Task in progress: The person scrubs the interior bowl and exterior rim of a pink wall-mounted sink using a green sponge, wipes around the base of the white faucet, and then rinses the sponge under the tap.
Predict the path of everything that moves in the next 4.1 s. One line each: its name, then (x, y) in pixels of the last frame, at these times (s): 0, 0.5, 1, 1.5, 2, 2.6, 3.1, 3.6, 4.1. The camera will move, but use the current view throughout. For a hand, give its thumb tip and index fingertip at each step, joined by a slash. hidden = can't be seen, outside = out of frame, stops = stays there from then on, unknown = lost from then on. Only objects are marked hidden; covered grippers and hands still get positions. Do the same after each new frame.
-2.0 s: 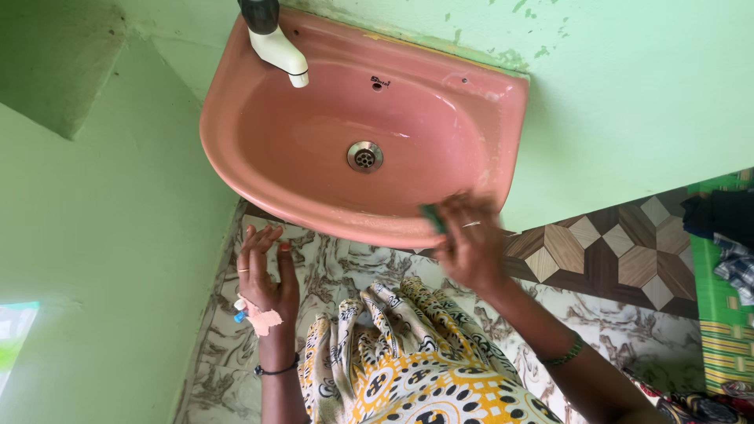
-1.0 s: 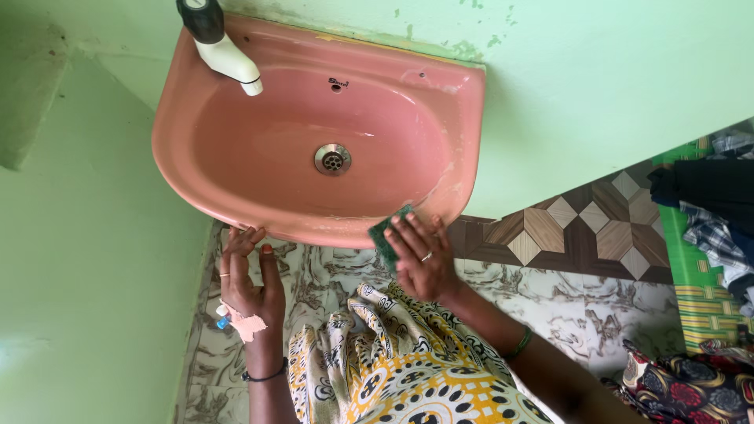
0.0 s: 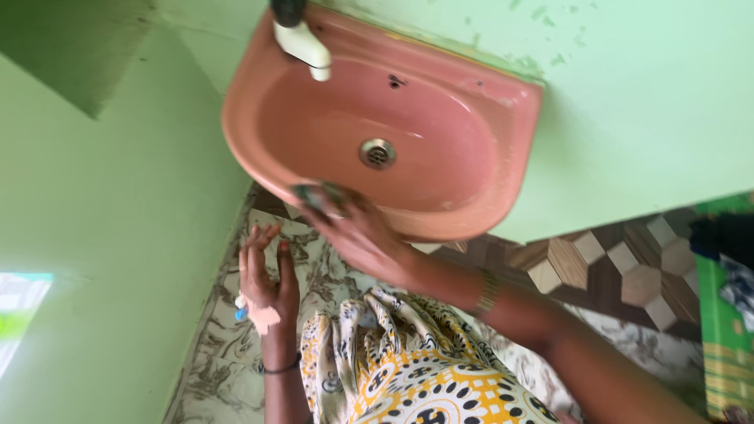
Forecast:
green sponge: (318, 198) (295, 178) (282, 151) (239, 121) (237, 110) (254, 54) (257, 53) (249, 135) hidden
left hand: (282, 246)/(275, 231) (261, 254)/(252, 241) (252, 264)/(244, 251) (242, 278)/(238, 263) (241, 270)/(234, 257) (244, 290)/(238, 276) (224, 315)/(214, 301) (217, 312)/(210, 303) (218, 319)/(209, 307)
right hand: (336, 224)/(309, 192) (300, 208)/(271, 171) (274, 164)/(260, 128) (236, 170)/(222, 127) (245, 156)/(245, 144) (237, 92)/(237, 84) (252, 94)/(257, 90) (259, 172)/(266, 166) (317, 233)/(338, 214)

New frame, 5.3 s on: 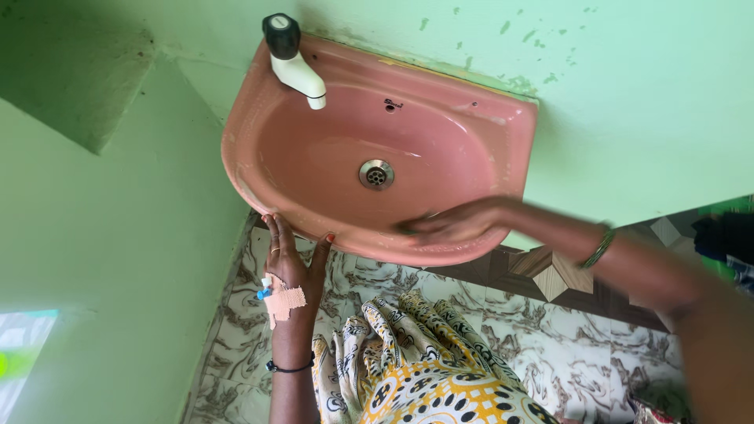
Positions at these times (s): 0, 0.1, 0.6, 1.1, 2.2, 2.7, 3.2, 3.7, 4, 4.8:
green sponge: (417, 226) (452, 178) (433, 147) (408, 206) (426, 216) (275, 147) (302, 120) (308, 117) (326, 201) (307, 172)
left hand: (327, 237)/(274, 215) (327, 238)/(272, 215) (328, 238)/(271, 217) (328, 242)/(274, 218) (330, 244)/(276, 217) (334, 241)/(275, 217) (333, 240)/(274, 218) (334, 239)/(274, 216) (333, 237)/(274, 216) (359, 241)/(314, 229)
right hand: (413, 247)/(395, 227) (434, 207)/(430, 181) (439, 191)/(422, 178) (423, 229)/(412, 226) (423, 230)/(418, 215) (289, 166)/(271, 158) (319, 150)/(296, 130) (330, 133)/(308, 111) (339, 210)/(319, 200) (326, 185)/(305, 169)

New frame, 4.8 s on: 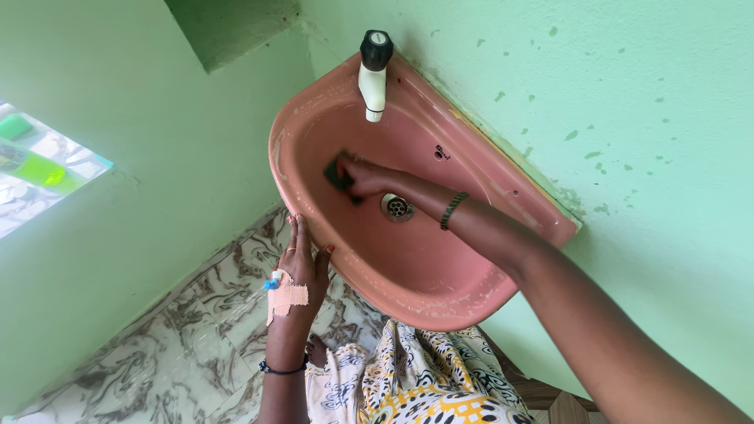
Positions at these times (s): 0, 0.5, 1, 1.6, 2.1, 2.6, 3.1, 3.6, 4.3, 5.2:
green sponge: (341, 173) (305, 151) (317, 199) (342, 247) (336, 233) (348, 249) (350, 255) (358, 265) (328, 238) (347, 253)
left hand: (328, 247)/(297, 212) (328, 249)/(295, 214) (328, 249)/(294, 219) (322, 266)/(313, 244) (327, 280)/(322, 240) (325, 265)/(340, 224) (314, 273)/(335, 228) (311, 284)/(318, 239) (312, 287)/(310, 247) (312, 291)/(312, 252)
right hand: (348, 192)/(340, 170) (307, 172)/(296, 141) (324, 214)/(302, 194) (339, 267)/(332, 249) (347, 262)/(336, 223) (354, 263)/(365, 231) (358, 275)/(362, 241) (341, 265)/(368, 249) (323, 236)/(341, 215) (333, 259)/(360, 234)

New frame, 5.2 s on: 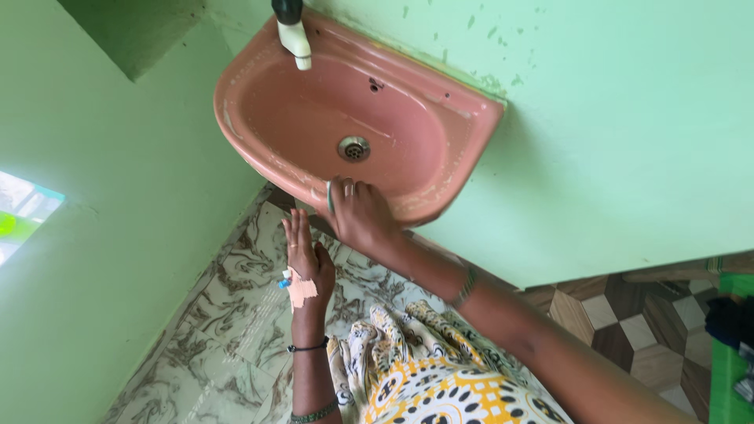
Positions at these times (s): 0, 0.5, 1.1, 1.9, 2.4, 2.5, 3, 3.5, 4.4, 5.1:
green sponge: (335, 198) (333, 200) (373, 194) (363, 200) (346, 200) (358, 198) (363, 197) (358, 191) (444, 168) (436, 193)
left hand: (314, 249)/(301, 211) (316, 247)/(294, 212) (312, 243)/(293, 214) (317, 257)/(303, 218) (320, 261)/(304, 219) (313, 262)/(298, 220) (310, 262)/(295, 221) (318, 261)/(304, 220) (323, 260)/(313, 220) (329, 252)/(318, 208)
right hand: (324, 205)/(340, 178) (320, 213)/(331, 173) (352, 191)/(366, 183) (359, 215)/(363, 182) (344, 215)/(342, 188) (346, 202)/(355, 182) (348, 208)/(369, 179) (336, 205)/(363, 193) (427, 190)/(423, 178) (432, 230)/(428, 210)

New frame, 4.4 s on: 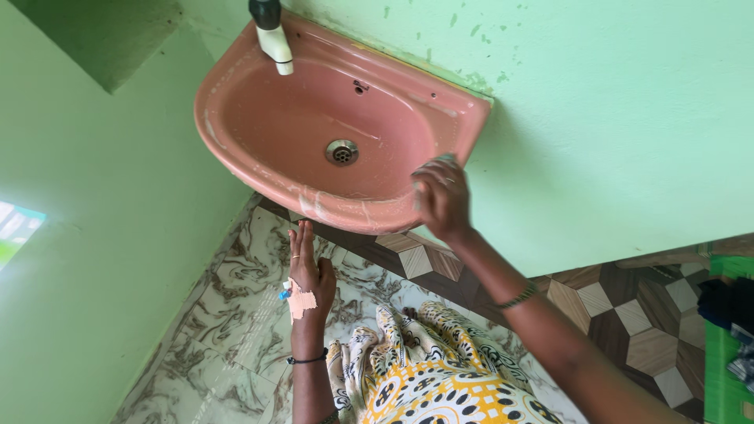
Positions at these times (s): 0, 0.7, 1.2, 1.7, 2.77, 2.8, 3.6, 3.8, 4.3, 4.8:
green sponge: (436, 168) (428, 194) (459, 154) (471, 114) (487, 130) (485, 132) (352, 208) (349, 209) (324, 198) (313, 183)
left hand: (316, 263)/(306, 223) (321, 255)/(310, 211) (350, 260)/(337, 216) (352, 265)/(339, 218) (349, 268)/(335, 220) (348, 270)/(335, 221) (326, 268)/(314, 226) (317, 270)/(304, 228) (313, 278)/(296, 237) (306, 284)/(286, 244)
right hand: (419, 190)/(415, 179) (425, 230)/(420, 211) (450, 172)/(453, 155) (457, 138)/(451, 122) (471, 146)/(490, 131) (473, 140)/(494, 127) (353, 236)/(332, 214) (368, 242)/(344, 224) (350, 219)/(339, 213) (345, 209)/(348, 204)

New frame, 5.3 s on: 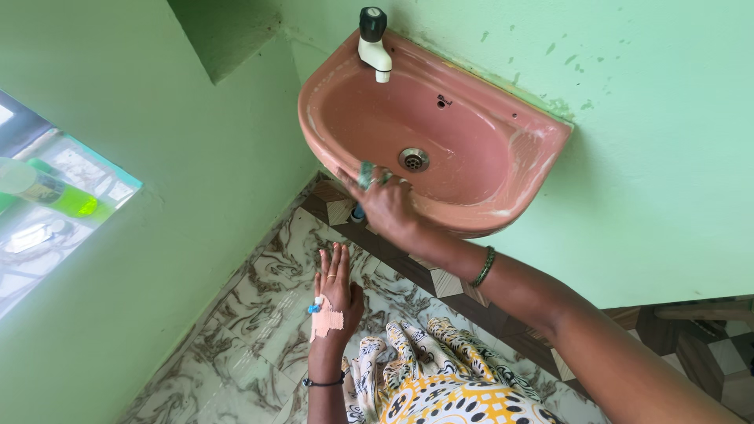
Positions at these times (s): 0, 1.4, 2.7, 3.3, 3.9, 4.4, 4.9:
green sponge: (372, 177) (339, 140) (321, 141) (336, 158) (328, 151) (305, 118) (308, 123)
left hand: (351, 286)/(343, 246) (341, 283)/(331, 245) (346, 270)/(332, 233) (338, 241)/(324, 200) (333, 217)/(320, 170) (320, 211)/(308, 168) (313, 211)/(305, 170)
right hand: (360, 192)/(352, 157) (333, 159)/(330, 131) (326, 170)/(314, 132) (347, 186)/(323, 155) (321, 184)/(312, 133) (311, 155)/(307, 142) (304, 160)/(328, 158)

